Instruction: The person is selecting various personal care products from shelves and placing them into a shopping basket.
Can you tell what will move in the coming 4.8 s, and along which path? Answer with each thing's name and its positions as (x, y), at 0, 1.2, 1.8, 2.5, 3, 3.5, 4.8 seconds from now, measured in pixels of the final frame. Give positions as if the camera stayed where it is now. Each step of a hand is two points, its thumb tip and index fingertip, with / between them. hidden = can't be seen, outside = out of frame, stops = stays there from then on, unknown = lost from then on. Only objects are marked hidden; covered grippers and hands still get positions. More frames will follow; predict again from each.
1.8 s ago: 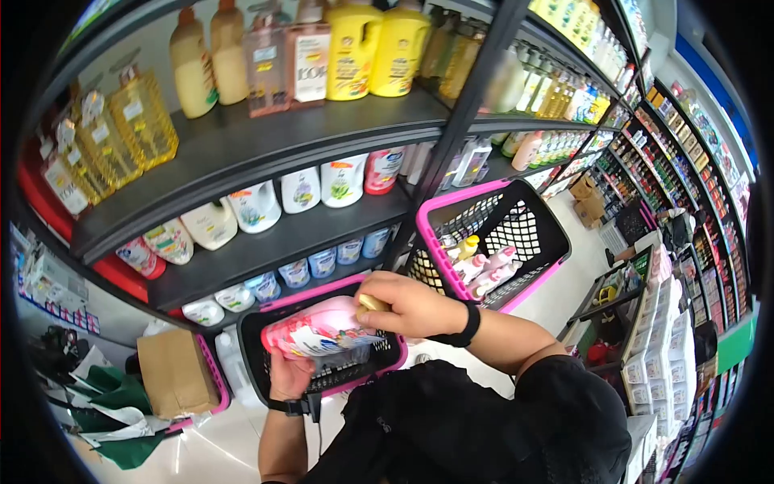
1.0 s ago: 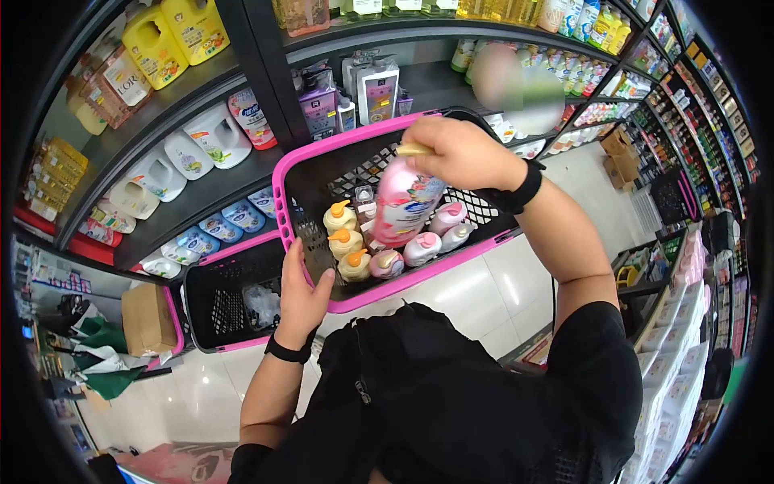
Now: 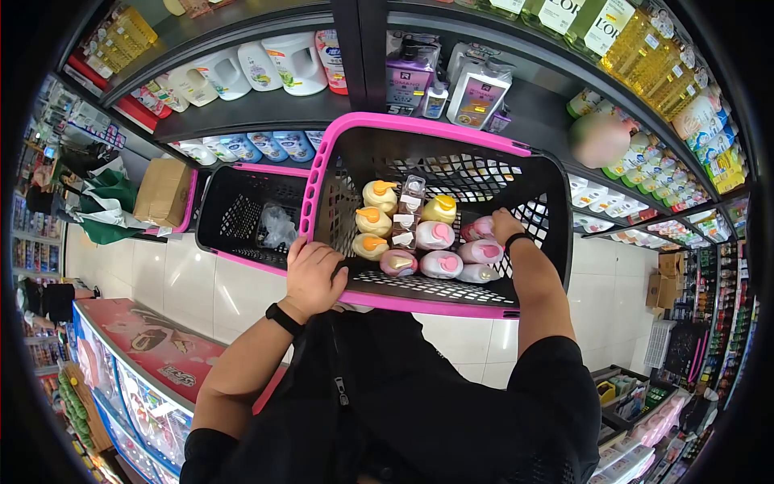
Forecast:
pink floral bottle with gold pump: (479, 230) (481, 229) (481, 229) (481, 229) (484, 227) (476, 227) (289, 121)
left hand: (344, 270)/(341, 259) (340, 284)/(337, 278) (331, 285)/(330, 270) (330, 287)/(328, 272) (334, 285)/(333, 272) (337, 274)/(337, 262) (271, 149)/(262, 106)
right hand: (493, 228)/(495, 220) (425, 292)/(438, 275) (434, 294)/(439, 286) (435, 293)/(436, 291) (494, 219)/(501, 213) (483, 231)/(494, 213) (224, 100)/(225, 87)

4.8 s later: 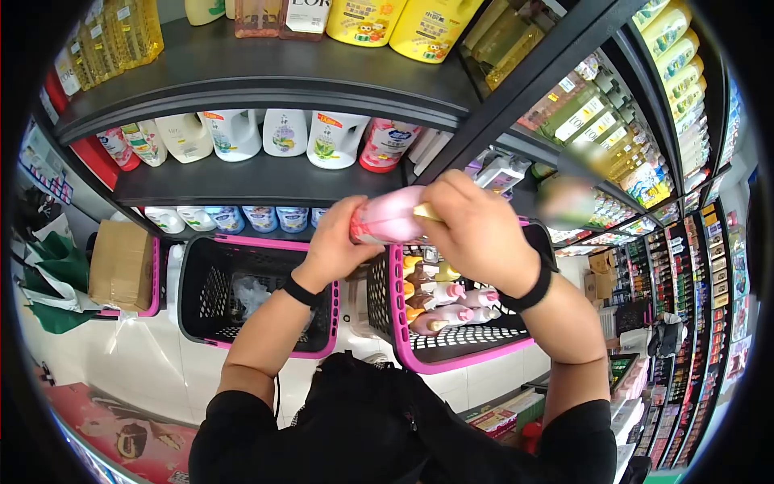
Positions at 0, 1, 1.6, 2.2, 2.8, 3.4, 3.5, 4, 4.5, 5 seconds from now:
pink floral bottle with gold pump: (389, 218) (378, 160) (393, 158) stops
pale pink pump bottle: (480, 298) (480, 298) (480, 298) (480, 298) (480, 293) (477, 290) (482, 289) (544, 283) (417, 255) (326, 173)
left hand: (379, 251)/(368, 201) (378, 190)/(369, 157) (390, 189)/(382, 158) (415, 300)/(416, 283) (426, 320)/(425, 301) (423, 319)/(423, 302) (423, 320)/(422, 302) (477, 319)/(484, 276) (401, 291)/(398, 238) (327, 203)/(313, 167)
right hand: (429, 219)/(438, 206) (391, 152)/(401, 131) (494, 307)/(509, 283) (512, 293)/(515, 281) (487, 287)/(488, 281) (483, 283)/(484, 279) (490, 281)/(490, 277) (564, 268)/(568, 264) (461, 245)/(454, 230) (345, 158)/(346, 147)

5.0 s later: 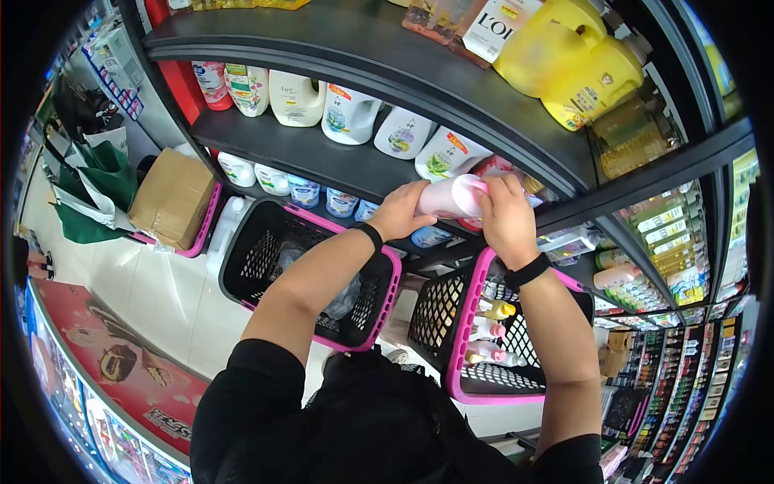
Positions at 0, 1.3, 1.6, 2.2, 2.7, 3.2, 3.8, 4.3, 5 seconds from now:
pale pink pump bottle: (450, 197) (452, 175) (464, 183) stops
white bottle with white pump: (508, 359) (508, 359) (508, 359) (504, 357) (507, 351) (539, 346) (496, 315) (389, 180) (395, 164)
left hand: (430, 220)/(427, 182) (431, 205)/(429, 179) (431, 234)/(424, 197) (466, 370)/(479, 343) (463, 368)/(477, 343) (473, 373)/(489, 341) (457, 334)/(469, 285) (376, 203)/(376, 171) (384, 185)/(382, 159)
right hand: (480, 194)/(483, 184) (537, 351)/(551, 333) (544, 355)/(550, 341) (514, 369)/(514, 355) (514, 350)/(516, 341) (550, 350)/(553, 342) (546, 325)/(559, 313) (404, 176)/(420, 167) (405, 130)/(416, 130)

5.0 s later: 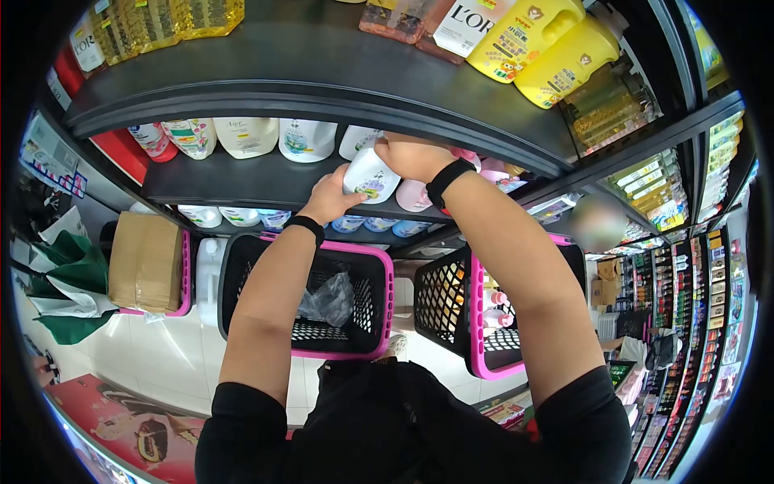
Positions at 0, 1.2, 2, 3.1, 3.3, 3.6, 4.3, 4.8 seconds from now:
yellow pump bottle: (495, 279) (495, 279) (495, 280) (446, 307) (359, 264) (308, 213) (298, 162) (300, 164)
left hand: (363, 198)/(353, 169) (413, 338)/(410, 325) (487, 351)/(490, 333) (413, 330)/(408, 282) (345, 282)/(326, 235) (304, 238)/(287, 195) (304, 192)/(291, 160) (302, 189)/(295, 159)
right hand: (379, 142)/(388, 138) (528, 292)/(530, 277) (505, 281)/(505, 273) (500, 316)/(513, 294) (396, 282)/(405, 251) (328, 221)/(337, 190) (298, 129)/(304, 113) (307, 137)/(315, 125)

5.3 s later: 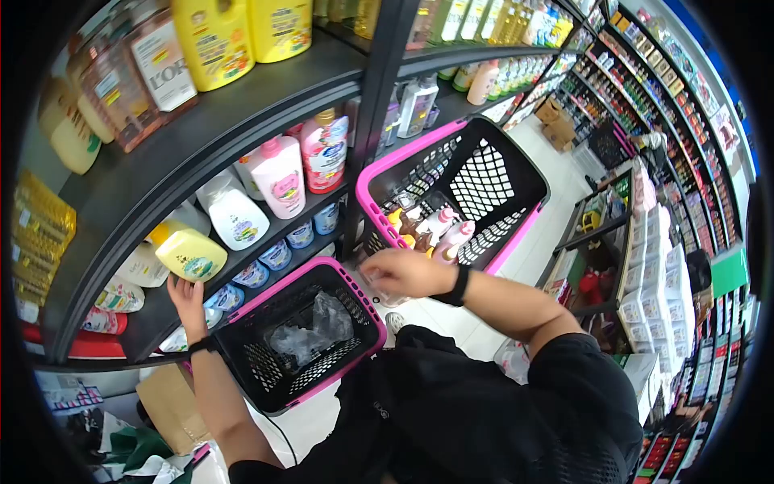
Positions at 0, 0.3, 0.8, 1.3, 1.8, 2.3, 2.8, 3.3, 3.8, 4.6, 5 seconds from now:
white bottle with pink pump: (437, 221) (437, 221) (438, 223) (434, 225) (454, 199) (447, 225) (197, 344) (149, 307) (153, 295) (155, 285) (155, 285)
left hand: (197, 283)/(175, 273) (255, 302)/(249, 299) (446, 268)/(441, 256) (443, 269)/(440, 258) (446, 272)/(439, 257) (438, 292)/(398, 244) (225, 359)/(183, 352) (176, 317)/(139, 312) (179, 307)/(146, 298) (233, 359)/(219, 363) (349, 383)/(343, 388)
right hand: (375, 285)/(363, 269) (467, 195)/(464, 188) (444, 216)/(437, 207) (442, 223)/(438, 213) (467, 189)/(467, 181) (493, 206)/(486, 182) (186, 356)/(178, 335) (128, 311)/(129, 295) (123, 290)/(132, 278) (368, 284)/(355, 269) (463, 228)/(454, 216)

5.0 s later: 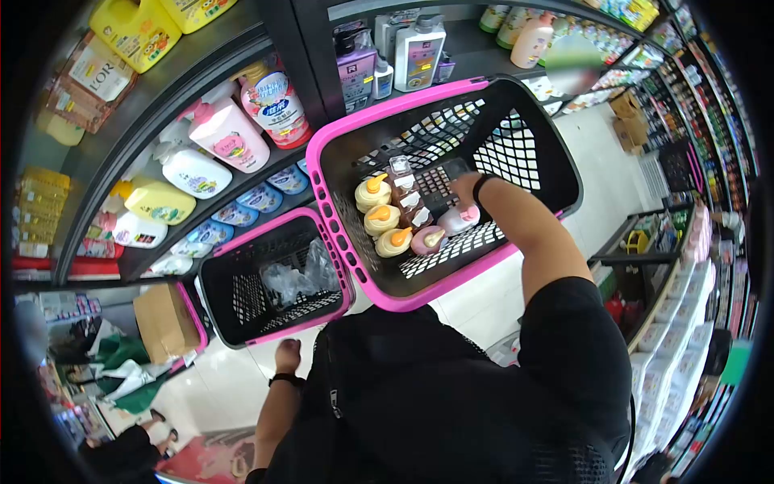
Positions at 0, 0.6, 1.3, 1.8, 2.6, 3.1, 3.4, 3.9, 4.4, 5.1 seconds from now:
white bottle with pink pump: (458, 219) (452, 212) (445, 210) (414, 167) (129, 288) (113, 266) (118, 253) stops
left hand: (297, 341)/(293, 344) (309, 374)/(305, 378) (275, 333)/(271, 330) (274, 300)/(266, 290) (151, 305)/(127, 283) (130, 274)/(110, 269) (130, 263)/(114, 257) (138, 260)/(125, 251) (239, 351)/(235, 346) (267, 378)/(261, 376)
right hand: (462, 213)/(458, 195) (457, 206)/(458, 195) (457, 205)/(454, 193) (445, 151)/(453, 131) (106, 300)/(101, 278) (92, 276)/(93, 259) (94, 261)/(98, 245) (118, 298)/(108, 272) (295, 245)/(304, 228) (411, 216)/(414, 206)

